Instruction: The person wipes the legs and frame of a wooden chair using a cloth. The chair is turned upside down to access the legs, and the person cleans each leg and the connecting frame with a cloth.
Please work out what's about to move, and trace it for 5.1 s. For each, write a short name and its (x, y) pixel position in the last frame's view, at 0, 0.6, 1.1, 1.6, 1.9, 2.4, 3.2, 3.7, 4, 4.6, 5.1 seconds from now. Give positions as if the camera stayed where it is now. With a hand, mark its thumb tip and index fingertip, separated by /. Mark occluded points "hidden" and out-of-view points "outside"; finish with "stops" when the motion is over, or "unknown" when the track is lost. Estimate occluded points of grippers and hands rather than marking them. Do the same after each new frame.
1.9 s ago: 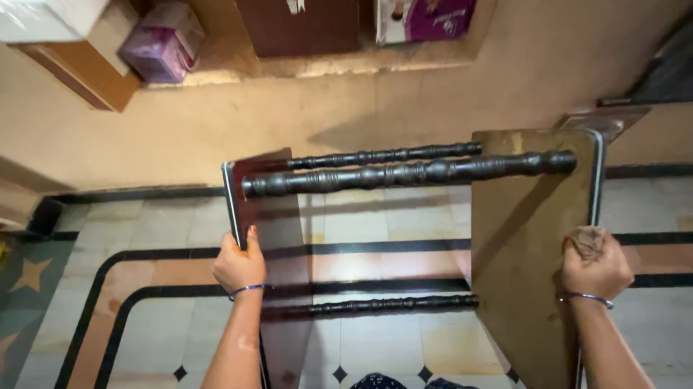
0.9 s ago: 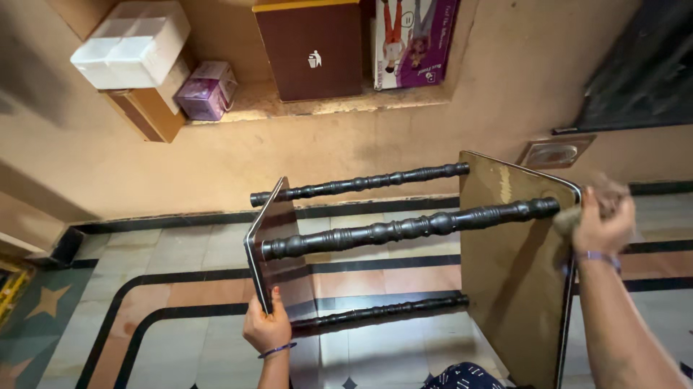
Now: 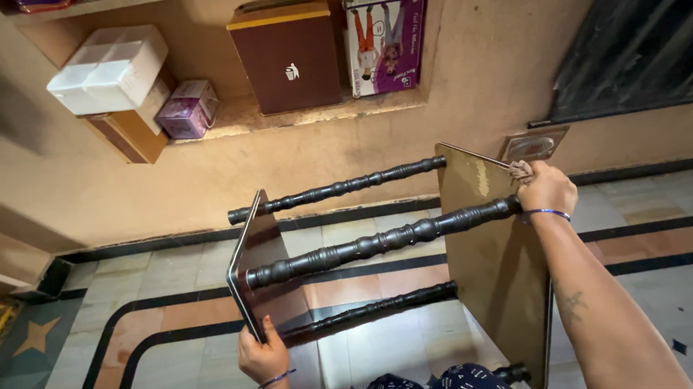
wooden stool with black turned legs: (390, 240) (383, 248) (381, 245) (372, 238) (363, 252) (376, 253) (393, 275) (390, 276) (389, 273) (398, 279) (398, 278)
beige cleaning cloth: (521, 172) (530, 197) (528, 179) (526, 192) (510, 211) (514, 212) (528, 223) (527, 227) (518, 215) (525, 239) (527, 228)
left hand: (269, 315)/(255, 321) (255, 307)/(241, 316) (267, 326)/(252, 335) (248, 315)/(229, 326) (242, 319)/(223, 327) (227, 236)/(219, 238) (234, 290)/(224, 281) (242, 288)/(233, 274) (255, 298)/(242, 281) (255, 296)/(247, 279) (273, 297)/(257, 277)
right hand: (528, 182)/(529, 168) (535, 203)/(539, 193) (530, 188)/(536, 176) (536, 207)/(536, 197) (522, 222)/(520, 215) (524, 218)/(523, 212) (535, 233)/(538, 217) (534, 235)/(534, 228) (528, 225)/(529, 215) (531, 246)/(534, 232) (524, 235)/(532, 226)

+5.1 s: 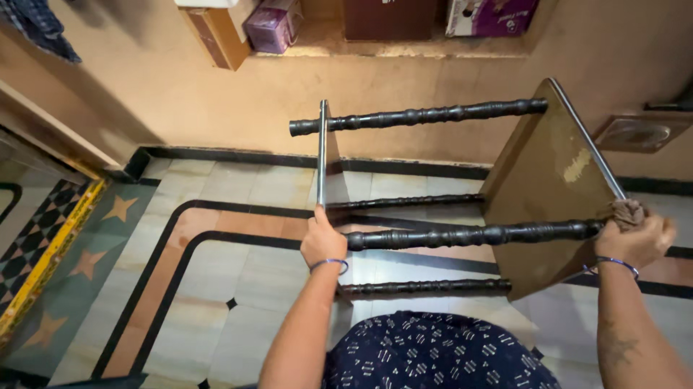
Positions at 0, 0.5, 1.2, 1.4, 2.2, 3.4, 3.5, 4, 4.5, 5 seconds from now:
beige cleaning cloth: (627, 214) (382, 206) (342, 227) (348, 237) (350, 220) (364, 242) (360, 249) (364, 235) (371, 235) (363, 230)
left hand: (331, 227)/(319, 205) (320, 204)/(324, 209) (322, 207)/(324, 211) (323, 206)/(324, 209) stops
right hand: (619, 221)/(635, 213) (380, 193)/(395, 187) (342, 248)/(342, 234) (342, 253)/(335, 240) (338, 239)/(339, 220) (341, 246)/(335, 236) (344, 244)/(341, 232) (385, 246)/(371, 223) (371, 254)/(370, 240) (373, 241)/(373, 223)

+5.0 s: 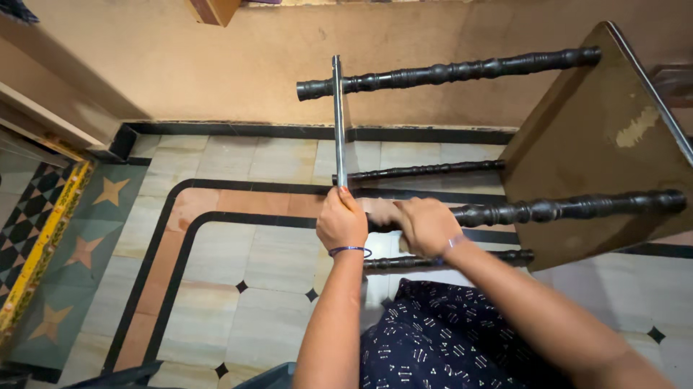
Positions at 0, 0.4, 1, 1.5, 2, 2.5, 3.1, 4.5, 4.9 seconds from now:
wooden stool with black turned legs: (504, 214) (498, 209) (504, 211) (506, 211) (515, 212) (515, 209) (523, 203) (498, 214) (503, 216)
beige cleaning cloth: (386, 213) (390, 220) (388, 231) (419, 206) (436, 224) (441, 213) (455, 202) (478, 214) (482, 213)
left hand: (344, 187)/(343, 189) (343, 187)/(341, 189) (342, 188)/(343, 193) (343, 187)/(341, 192) (343, 188)/(341, 194) (340, 188)/(340, 194) (340, 189)/(339, 192) (402, 215)/(388, 178) (453, 239)/(453, 215)
right hand: (398, 225)/(396, 204) (352, 203)/(362, 218) (402, 250)/(382, 234) (422, 223)/(416, 201) (426, 240)/(412, 220) (453, 223)/(439, 211) (459, 212)/(451, 193) (486, 235)/(475, 217) (486, 239)/(490, 219)

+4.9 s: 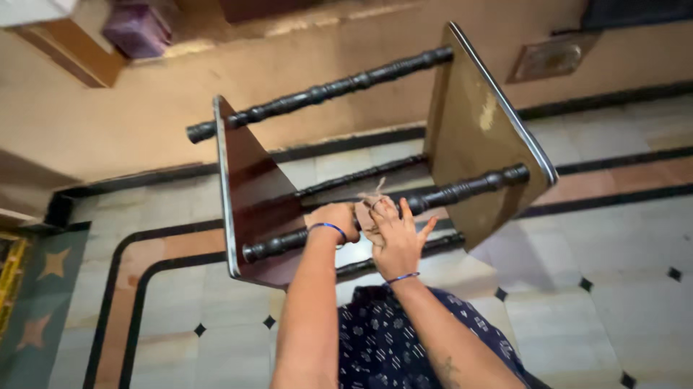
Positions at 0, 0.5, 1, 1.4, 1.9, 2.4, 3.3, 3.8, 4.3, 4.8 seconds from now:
beige cleaning cloth: (372, 212) (408, 185) (393, 230) (395, 226) (397, 211) (471, 185) (442, 179) (439, 173) (394, 191) (451, 174)
right hand: (381, 235)/(379, 216) (450, 194)/(423, 181) (433, 199)/(418, 201) (415, 212)/(414, 210) (416, 221)/(411, 217) (479, 187)/(481, 168) (429, 190)/(434, 185) (442, 187)/(447, 178) (404, 196)/(410, 185) (449, 180)/(460, 170)

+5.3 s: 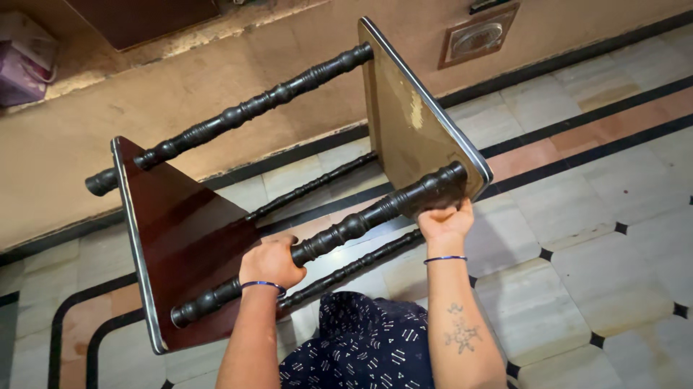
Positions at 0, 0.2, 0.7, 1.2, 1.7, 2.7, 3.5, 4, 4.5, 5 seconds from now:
wooden stool with black turned legs: (336, 234) (334, 234) (334, 235) (333, 236) (332, 235) (334, 237) (333, 238) (325, 244) (331, 241) (322, 245)
beige cleaning cloth: (435, 201) (425, 166) (458, 172) (408, 197) (413, 194) (416, 171) (438, 163) (383, 218) (409, 178) (336, 229)
right hand: (464, 189)/(452, 172) (453, 183)/(436, 160) (449, 176)/(460, 166) (365, 200)/(363, 195) (369, 203)/(367, 194) (454, 191)/(439, 172) (419, 179)/(434, 162) (332, 222)/(323, 216) (407, 195)/(407, 179) (328, 234)/(314, 219)

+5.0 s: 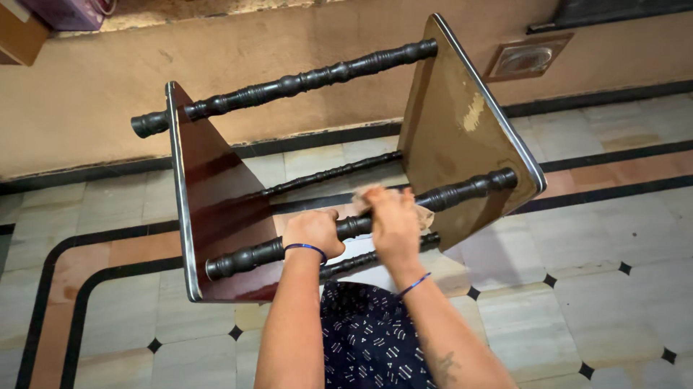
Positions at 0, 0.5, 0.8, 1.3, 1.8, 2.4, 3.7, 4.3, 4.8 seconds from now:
wooden stool with black turned legs: (366, 223) (368, 224) (373, 223) (375, 222) stops
beige cleaning cloth: (390, 207) (413, 207) (417, 235) (405, 204) (463, 187) (494, 179) (494, 173) (474, 209) (447, 220)
right hand: (381, 211)/(371, 193) (420, 228)/(422, 211) (443, 208)/(430, 196) (440, 195)/(415, 180) (513, 200)/(477, 172) (457, 178)/(492, 176) (462, 185)/(486, 170) (457, 183)/(465, 189) (426, 185)/(426, 192)

